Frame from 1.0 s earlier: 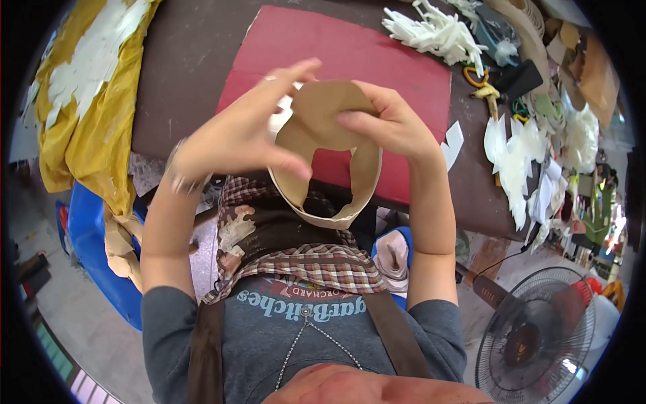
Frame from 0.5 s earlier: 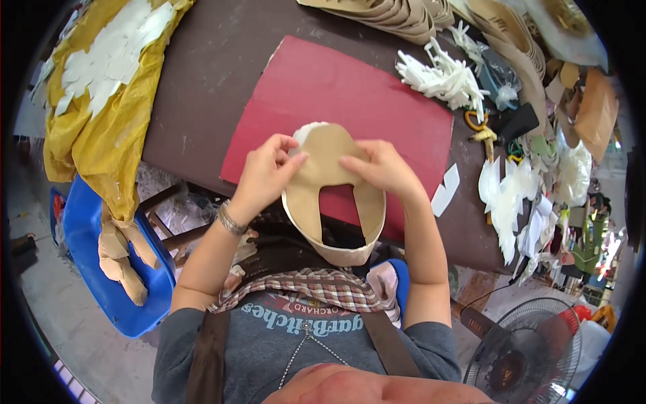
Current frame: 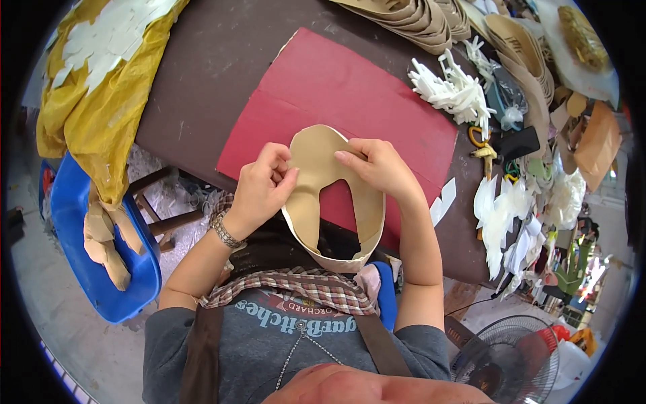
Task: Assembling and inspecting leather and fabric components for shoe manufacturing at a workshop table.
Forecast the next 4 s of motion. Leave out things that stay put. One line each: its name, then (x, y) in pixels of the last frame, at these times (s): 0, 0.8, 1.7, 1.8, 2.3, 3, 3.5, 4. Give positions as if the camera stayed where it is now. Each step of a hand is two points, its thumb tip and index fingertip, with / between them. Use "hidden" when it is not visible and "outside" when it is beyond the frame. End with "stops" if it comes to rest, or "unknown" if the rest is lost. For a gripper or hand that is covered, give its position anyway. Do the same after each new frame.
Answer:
beige shoe upper with tan lining: (331, 190) (331, 195) (364, 149) (360, 147) (360, 165) (326, 157) (331, 131) (323, 170)
left hand: (294, 169)/(290, 159) (310, 136)/(310, 130) (331, 92)/(331, 80) (330, 91)/(334, 80) (345, 102)/(356, 83) (346, 208)/(357, 172) (336, 109)/(331, 100) (336, 208)/(320, 144)
right hand: (339, 156)/(351, 163) (353, 176)/(360, 169) (307, 154)/(344, 113) (291, 165)/(331, 117) (303, 251)/(323, 199) (360, 184)/(360, 198) (343, 184)/(346, 193) (371, 181)/(378, 153)

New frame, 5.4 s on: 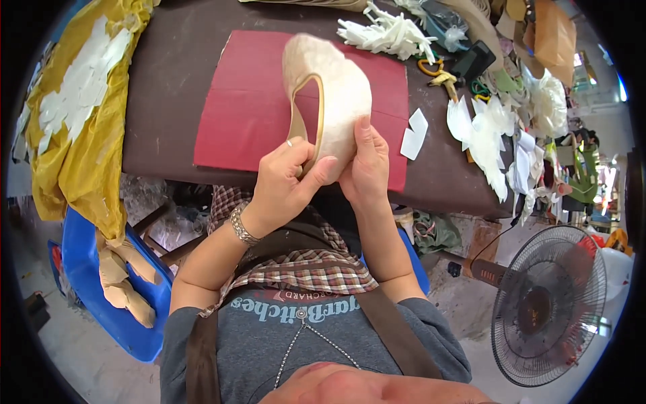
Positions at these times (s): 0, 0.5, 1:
beige shoe upper with tan lining: (333, 101) (319, 117) (276, 121)
left hand: (328, 163)/(311, 157) (306, 148)/(303, 160) (242, 110)/(262, 128)
right hand: (367, 119)/(340, 118) (336, 121)/(319, 116) (277, 170)/(272, 130)

